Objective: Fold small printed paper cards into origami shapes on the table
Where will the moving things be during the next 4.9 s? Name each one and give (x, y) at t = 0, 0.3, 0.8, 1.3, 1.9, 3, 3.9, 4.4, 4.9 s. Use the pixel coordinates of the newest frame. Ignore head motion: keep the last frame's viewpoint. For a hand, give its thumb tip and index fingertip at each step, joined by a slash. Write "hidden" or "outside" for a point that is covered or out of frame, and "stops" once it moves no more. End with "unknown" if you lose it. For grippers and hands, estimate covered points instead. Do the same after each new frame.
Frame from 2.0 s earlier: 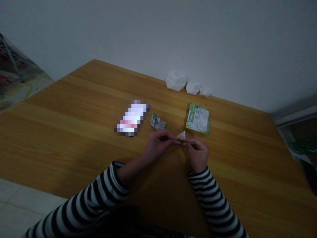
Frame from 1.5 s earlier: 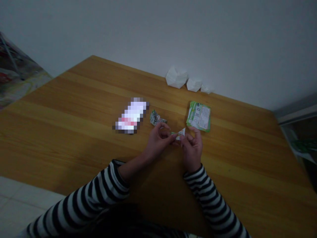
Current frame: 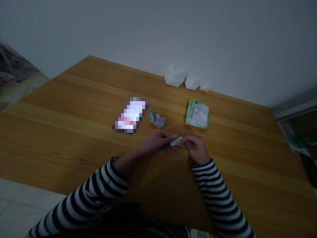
green and white printed paper card: (177, 141) (178, 140) (180, 140) (179, 142) (180, 142) (180, 141) (175, 137) (176, 133) (178, 136)
left hand: (180, 136)/(178, 146) (180, 137)/(176, 146) (181, 138)/(178, 147) (182, 136)/(180, 148) (184, 142)/(186, 147) (182, 139)/(182, 149) (176, 129)/(177, 126) (180, 139)/(180, 128) (175, 131)/(178, 125)
right hand: (185, 141)/(182, 147) (184, 135)/(180, 134) (180, 133)/(178, 142) (179, 133)/(174, 130) (182, 133)/(176, 130) (183, 132)/(178, 125) (179, 134)/(176, 133) (180, 140)/(179, 130) (183, 132)/(183, 125)

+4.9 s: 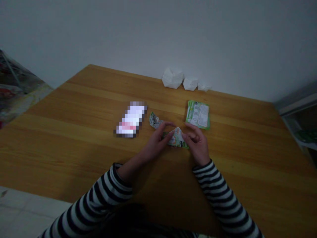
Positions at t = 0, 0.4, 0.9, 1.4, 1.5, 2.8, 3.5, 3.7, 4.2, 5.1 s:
left hand: (175, 134)/(177, 128) (179, 140)/(179, 129) (171, 131)/(176, 132) (175, 140)/(180, 141) (178, 141)/(179, 139) (172, 135)/(173, 130) (174, 144)/(177, 142) (171, 142)/(174, 141) (178, 139)/(183, 137) (178, 139)/(184, 137)
right hand: (182, 134)/(183, 127) (182, 139)/(181, 134) (184, 137)/(180, 133) (182, 142)/(183, 137) (182, 142)/(182, 137) (181, 138)/(181, 133) (180, 138)/(178, 140) (181, 137)/(182, 138) (179, 136)/(175, 134) (179, 135)/(176, 133)

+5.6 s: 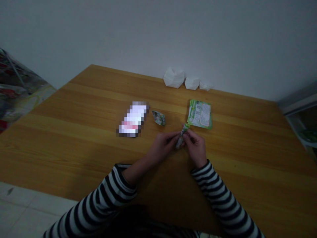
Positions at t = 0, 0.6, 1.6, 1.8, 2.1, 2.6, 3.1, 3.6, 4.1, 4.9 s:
green and white printed paper card: (182, 136) (177, 133) (181, 135) (181, 136) (180, 132) (183, 132) (185, 137) (180, 140) (180, 141) (175, 147)
left hand: (181, 137)/(186, 133) (174, 140)/(180, 133) (179, 139)/(186, 129) (179, 138)/(185, 127) (173, 137)/(179, 124) (180, 139)/(186, 127) (179, 146)/(189, 127) (180, 136)/(179, 129) (180, 136)/(178, 136) (179, 136)/(175, 139)
right hand: (182, 134)/(179, 133) (175, 139)/(175, 126) (179, 136)/(187, 129) (178, 139)/(183, 128) (185, 132)/(180, 126) (183, 132)/(178, 124) (177, 138)/(182, 122) (180, 135)/(175, 126) (181, 134)/(175, 139) (177, 138)/(178, 123)

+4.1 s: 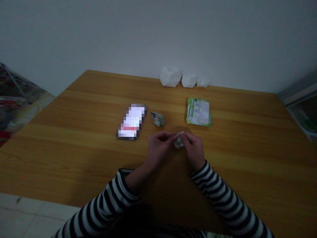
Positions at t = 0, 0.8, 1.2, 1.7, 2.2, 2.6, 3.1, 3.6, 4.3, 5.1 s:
green and white printed paper card: (179, 141) (175, 147) (179, 136) (180, 134) (183, 136) (182, 136) (183, 139) (178, 137) (177, 136) (181, 145)
left hand: (179, 136)/(178, 136) (178, 136)/(175, 139) (176, 133)/(177, 127) (180, 138)/(183, 137) (179, 137)/(178, 134) (177, 140)/(181, 137) (179, 138)/(180, 139) (175, 130)/(174, 134) (174, 130)/(172, 131) (180, 136)/(178, 140)
right hand: (180, 134)/(175, 139) (177, 139)/(177, 123) (183, 136)/(180, 130) (183, 141)/(181, 134) (186, 137)/(188, 137) (183, 140)/(184, 129) (186, 137)/(185, 142) (179, 140)/(180, 134) (182, 133)/(186, 138) (178, 136)/(178, 128)

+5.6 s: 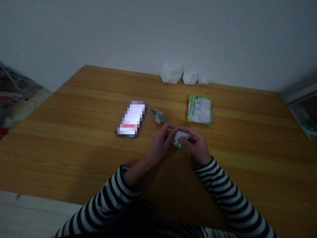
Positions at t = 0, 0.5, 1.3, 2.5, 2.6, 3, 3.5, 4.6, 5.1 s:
green and white printed paper card: (181, 139) (181, 137) (178, 136) (176, 141) (176, 140) (176, 141) (179, 142) (186, 137) (172, 134)
left hand: (178, 131)/(177, 132) (181, 137)/(178, 132) (179, 133)/(176, 138) (175, 132)/(170, 136) (175, 132)/(170, 135) (176, 135)/(173, 137) (180, 134)/(176, 128) (182, 133)/(186, 139) (173, 124)/(179, 134)
right hand: (179, 139)/(177, 130) (178, 140)/(179, 130) (181, 138)/(185, 137) (182, 135)/(181, 130) (181, 135)/(181, 130) (178, 137)/(180, 127) (180, 135)/(180, 127) (181, 135)/(182, 126) (182, 140)/(177, 131)

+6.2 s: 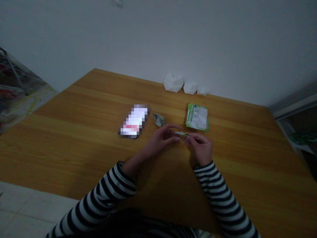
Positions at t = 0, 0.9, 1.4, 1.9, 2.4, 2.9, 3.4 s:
green and white printed paper card: (181, 134) (180, 134) (180, 136) (182, 138) (178, 135) (177, 137) (175, 136)
left hand: (181, 139)/(181, 130) (179, 133)/(172, 136) (179, 136)/(176, 132) (177, 139)/(180, 136) (175, 139)/(177, 131) (175, 137)/(179, 133) (178, 138)/(179, 134)
right hand: (187, 136)/(186, 135) (182, 135)/(186, 140) (181, 136)/(188, 137) (185, 134)/(181, 131) (176, 140)/(175, 128) (178, 137)/(178, 131) (179, 135)/(177, 134)

